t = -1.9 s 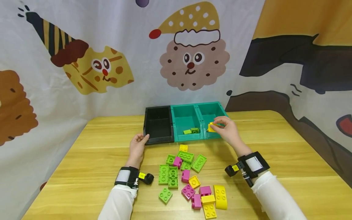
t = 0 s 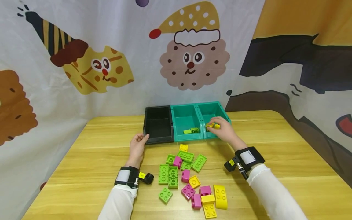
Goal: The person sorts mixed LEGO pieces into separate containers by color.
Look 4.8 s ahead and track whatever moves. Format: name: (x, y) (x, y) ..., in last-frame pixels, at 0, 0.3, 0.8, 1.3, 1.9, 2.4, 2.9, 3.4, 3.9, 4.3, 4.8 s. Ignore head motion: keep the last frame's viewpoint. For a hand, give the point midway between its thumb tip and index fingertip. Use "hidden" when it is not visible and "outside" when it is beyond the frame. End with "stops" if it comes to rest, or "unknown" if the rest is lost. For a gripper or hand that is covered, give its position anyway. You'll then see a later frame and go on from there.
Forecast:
long rounded yellow brick: (221, 196) (221, 196) (221, 196) (221, 196) (218, 196) (218, 194) (217, 189) (215, 182) (213, 170) (214, 163) (220, 136)
right hand: (210, 127) (208, 134) (209, 152) (210, 175) (215, 197) (219, 200) (219, 195) (217, 188) (212, 173) (214, 165) (219, 136)

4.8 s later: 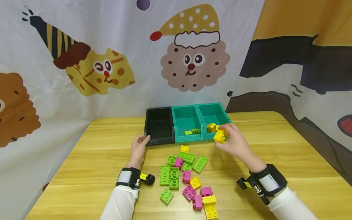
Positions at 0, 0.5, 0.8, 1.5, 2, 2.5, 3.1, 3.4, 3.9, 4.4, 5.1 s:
long rounded yellow brick: (221, 136) (216, 126) (215, 123) (210, 122) (209, 123) (210, 124) stops
right hand: (220, 137) (217, 125) (215, 122) (212, 120) (210, 122) (210, 120) (216, 118) (216, 121) (217, 131) (206, 147) (200, 158)

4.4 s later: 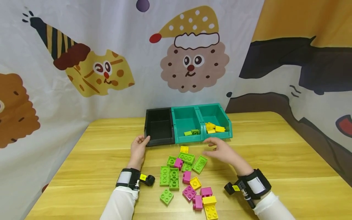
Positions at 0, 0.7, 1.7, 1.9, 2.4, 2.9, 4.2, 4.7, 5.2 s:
flat green rectangular brick: (200, 164) (200, 164) (201, 163) (201, 163) (201, 165) (204, 159) (194, 128) (188, 127) (184, 131)
right hand: (205, 148) (200, 158) (198, 166) (199, 167) (198, 169) (201, 162) (194, 129) (190, 129) (187, 132)

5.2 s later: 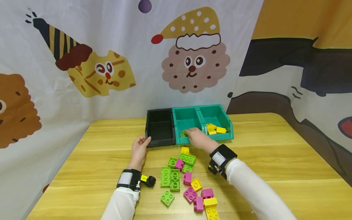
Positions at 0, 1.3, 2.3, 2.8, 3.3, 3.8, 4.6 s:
pink square brick: (207, 193) (207, 193) (207, 193) (207, 193) (207, 193) (207, 193) (204, 184)
tall narrow yellow brick: (211, 202) (211, 202) (211, 202) (211, 202) (211, 202) (211, 202) (206, 193)
right hand: (188, 133) (185, 129) (196, 143) unknown

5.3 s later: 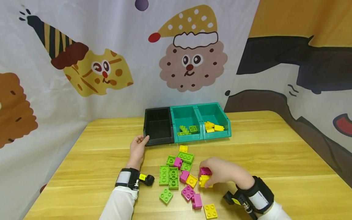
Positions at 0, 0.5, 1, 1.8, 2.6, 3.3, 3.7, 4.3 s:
pink square brick: (205, 172) (204, 158) (204, 162) (203, 164) (192, 149) (167, 140) (161, 135) (162, 132)
tall narrow yellow brick: (205, 181) (202, 165) (202, 171) (207, 186) stops
right hand: (204, 182) (202, 166) (203, 172) (203, 167) (192, 152) (168, 143) (165, 139) (164, 135)

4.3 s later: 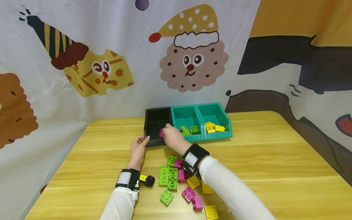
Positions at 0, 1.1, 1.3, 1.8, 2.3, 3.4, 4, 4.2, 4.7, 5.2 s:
tall narrow yellow brick: (207, 188) (207, 188) (207, 188) (207, 188) (207, 188) (206, 187) (203, 182) (202, 179) (204, 173) (213, 144)
right hand: (165, 135) (164, 139) (168, 138) (183, 151) (197, 153) (203, 190) (202, 187) (201, 185) (203, 176) (212, 145)

